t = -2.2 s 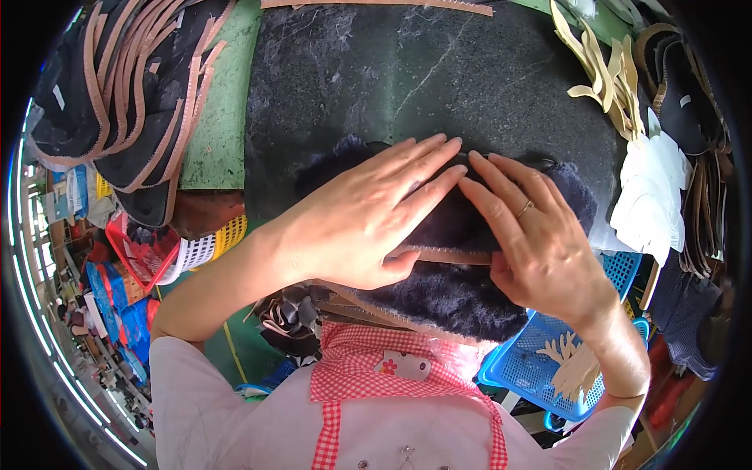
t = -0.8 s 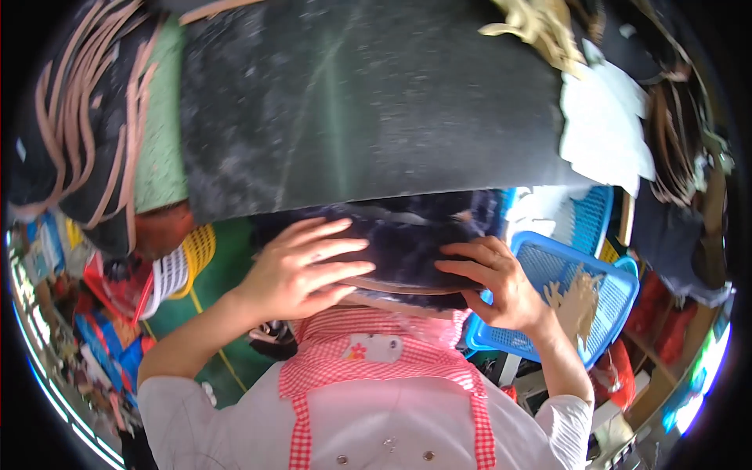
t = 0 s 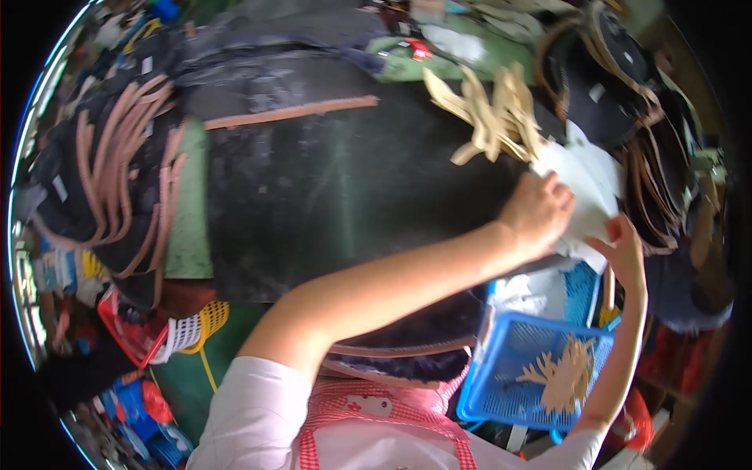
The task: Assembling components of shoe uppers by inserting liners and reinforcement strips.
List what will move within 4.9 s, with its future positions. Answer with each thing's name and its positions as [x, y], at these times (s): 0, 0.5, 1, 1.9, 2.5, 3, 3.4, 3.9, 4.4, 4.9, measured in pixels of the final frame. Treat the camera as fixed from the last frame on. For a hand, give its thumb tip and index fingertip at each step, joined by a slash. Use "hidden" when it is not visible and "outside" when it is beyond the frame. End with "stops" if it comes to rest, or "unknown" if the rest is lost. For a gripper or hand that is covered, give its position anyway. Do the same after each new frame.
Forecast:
black fur-lined shoe upper: [282, 88] [282, 88] [283, 88] [299, 197] [317, 191] [331, 195] [350, 257] [347, 300] [352, 314] [334, 302]
white notched liner: hidden [606, 267] [487, 187] [374, 196] [357, 203] [369, 196] [349, 300] [350, 325] [363, 320] [344, 297]
left hand: [545, 246]/[561, 199] [528, 253]/[554, 222] [259, 114]/[267, 98] [275, 217]/[279, 212] [265, 219]/[299, 217] [306, 249]/[316, 239] [291, 326]/[292, 312] [290, 343]/[319, 312] [315, 339]/[327, 313] [328, 284]/[316, 271]
right hand: [590, 241]/[611, 233] [633, 279]/[640, 245] [505, 150]/[474, 137] [381, 185]/[354, 194] [357, 255]/[365, 203] [362, 244]/[374, 204] [405, 253]/[431, 224] [388, 261]/[405, 242] [395, 290]/[409, 268] [366, 286]/[363, 267]

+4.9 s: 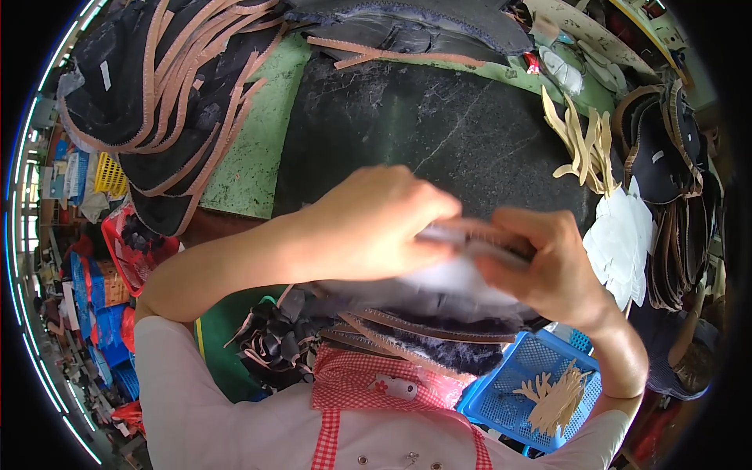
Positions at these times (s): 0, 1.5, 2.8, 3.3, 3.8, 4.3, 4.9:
black fur-lined shoe upper: [435, 276] [462, 255] [463, 253] [463, 253] [463, 253] [463, 253] [440, 260]
black fur-lined shoe upper: hidden [424, 24] [424, 24] [424, 24] [412, 78] [403, 92] [403, 92]
beige reinforcement strip: hidden hidden hidden hidden [595, 214] [544, 186] [537, 207]
beige reinforcement strip: hidden hidden hidden hidden [531, 115] [512, 123] [512, 123]
bunch of beige strips: [585, 143] [585, 143] [592, 163] [600, 153] [586, 149] stops
left hand: [446, 257]/[431, 241] [446, 366]/[439, 374] [582, 179]/[573, 178] [594, 175]/[589, 176] [535, 137]/[507, 130] [415, 229]/[432, 208] [402, 282]/[427, 271]
right hand: [482, 267]/[482, 249] [449, 234]/[451, 188] [595, 178]/[585, 179] [643, 183]/[627, 160] [604, 254]/[603, 207] [549, 206]/[558, 195] [542, 224]/[549, 223]

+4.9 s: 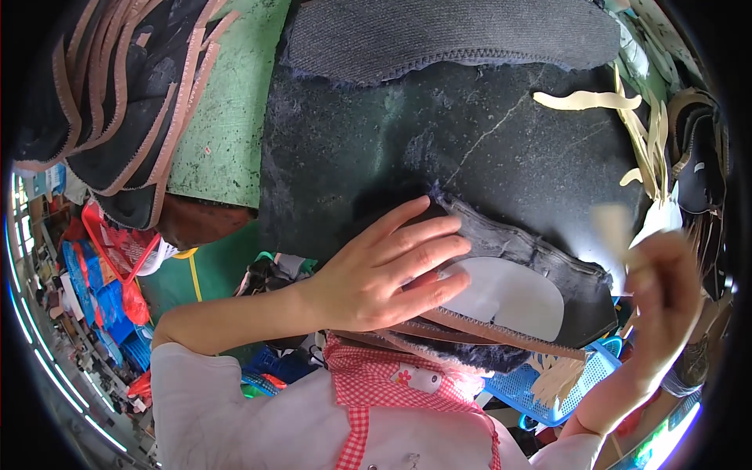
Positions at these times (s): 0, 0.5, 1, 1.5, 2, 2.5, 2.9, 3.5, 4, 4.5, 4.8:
black fur-lined shoe upper: [488, 276] [471, 269] [481, 266] [484, 276] [539, 277] [578, 315] [555, 346] [645, 216] [502, 238] [454, 277] [461, 263]
white notched liner: [503, 296] [503, 296] [503, 296] [503, 296] hidden hidden hidden [611, 237] [515, 287] hidden hidden
beige reinforcement strip: [613, 235] [488, 235] [504, 244] [500, 252] [555, 259] [576, 240] [596, 222] [627, 186] [509, 237] hidden hidden
left hand: [431, 286]/[465, 279] [429, 284]/[460, 283] [421, 274]/[462, 248] [482, 341]/[516, 282] [509, 280]/[528, 251] [630, 287]/[595, 232] [602, 260]/[554, 235] [550, 254]/[581, 242] [471, 294]/[472, 289] [438, 260]/[471, 219] [437, 205]/[446, 178]
right hand: [619, 264]/[620, 255] [501, 243]/[505, 241] [540, 264]/[553, 252] [574, 275]/[580, 265] [555, 308]/[580, 265] [615, 298]/[654, 245] [583, 283]/[595, 247] [606, 295]/[633, 275] [572, 210]/[591, 182] [505, 313]/[513, 305] [513, 310]/[515, 259]

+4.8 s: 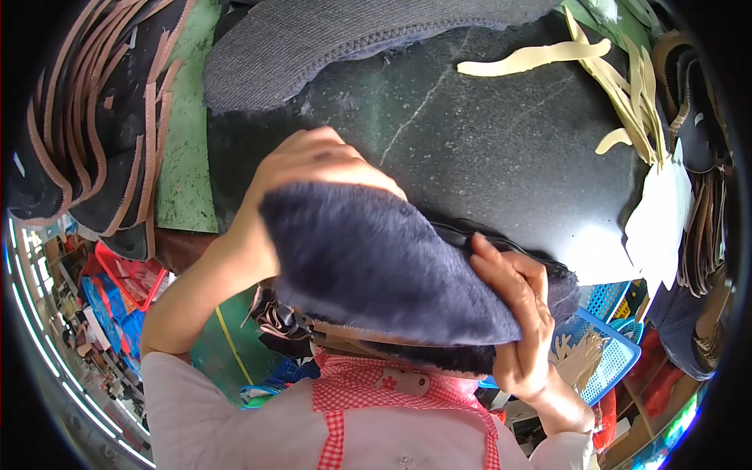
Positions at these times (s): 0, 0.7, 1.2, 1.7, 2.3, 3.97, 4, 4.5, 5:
black fur-lined shoe upper: [411, 270] [428, 274] [451, 273] [441, 329] [422, 341] stops
black fur-lined shoe upper: [347, 26] [347, 26] [347, 26] [347, 26] [347, 26] [294, 82] [305, 119] [340, 96] [329, 116]
white notched liner: hidden hidden hidden hidden hidden [661, 293] [661, 280] [562, 215] [590, 313]
left hand: [374, 211]/[379, 182] [413, 331]/[450, 234] [471, 332]/[538, 282] [429, 376]/[472, 329] [591, 290]/[618, 257] [188, 24]/outside [204, 44]/[246, 20] [292, 140]/[304, 145] [229, 151]/[260, 126]
right hand: [485, 316]/[477, 261] [536, 329]/[548, 281] [560, 281]/[549, 267] [537, 307]/[543, 292] [633, 225]/[640, 196] [691, 235]/[676, 209] [683, 240]/[667, 200] [605, 212]/[591, 152] [593, 332]/[605, 222]

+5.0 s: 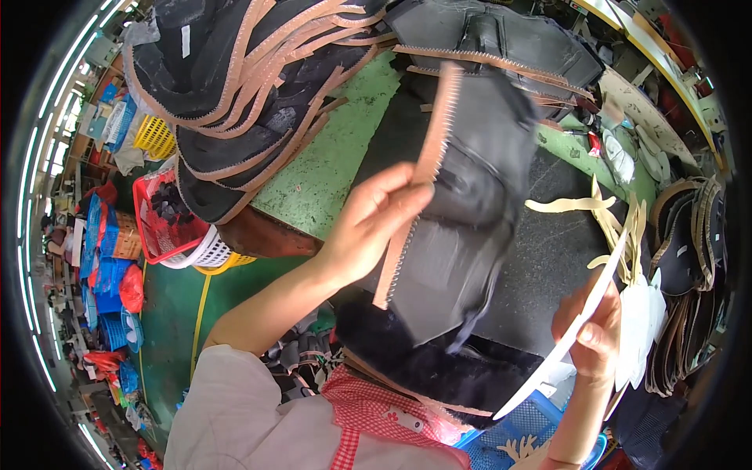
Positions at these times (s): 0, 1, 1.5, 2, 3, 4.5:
black fur-lined shoe upper: [458, 200] [511, 276] [488, 338] [473, 315] [539, 209] [494, 315]
white notched liner: [572, 329] [532, 302] [481, 355] [488, 306] hidden [505, 331]
beige reinforcement strip: [570, 204] [570, 204] [570, 204] [570, 204] hidden [555, 208]
left hand: [427, 189]/[441, 187] [473, 316]/[489, 285] [442, 359]/[461, 337] [493, 287]/[475, 265] [499, 215]/[516, 198] [477, 343]/[509, 320]
right hand: [575, 329]/[583, 286] [578, 309]/[594, 263] [542, 333]/[577, 316] [545, 322]/[557, 320] [565, 280]/[596, 276] [568, 210]/[569, 196]

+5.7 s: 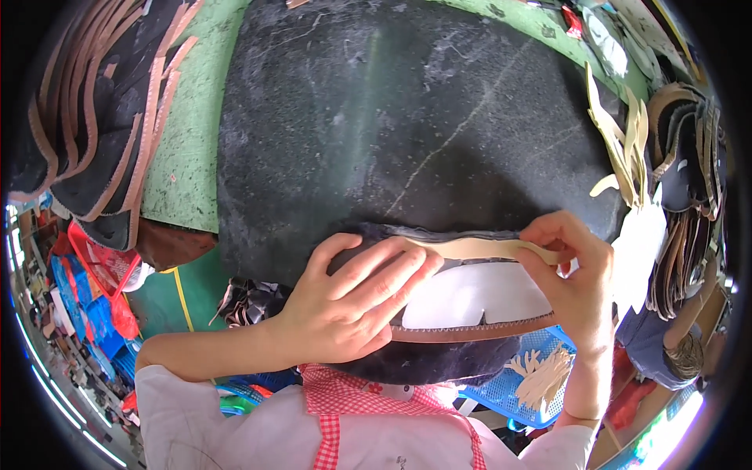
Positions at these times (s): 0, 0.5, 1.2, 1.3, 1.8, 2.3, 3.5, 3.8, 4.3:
black fur-lined shoe upper: [452, 282] [459, 284] [479, 251] [472, 299] [521, 190] [449, 241] [433, 292] [448, 275] [445, 279]
white notched liner: [476, 295] [476, 295] [511, 260] [512, 256] [518, 233] [479, 290] hidden hidden hidden
beige reinforcement strip: [476, 248] [483, 249] [505, 225] [510, 218] [534, 180] [470, 239] hidden hidden hidden
left hand: [378, 309]/[426, 264] [476, 346]/[502, 281] [471, 287]/[501, 265] [476, 278]/[480, 254] [443, 275]/[489, 270] [432, 309]/[438, 296] [437, 318]/[487, 257] [465, 327]/[522, 259] [441, 337]/[507, 297]
right hand: [522, 256]/[532, 240] [567, 251]/[574, 239] [533, 301]/[549, 270] [540, 295]/[549, 270] [549, 311]/[546, 296] [521, 212]/[534, 167] [463, 326]/[461, 309] [555, 286]/[573, 245] [558, 288]/[551, 269]

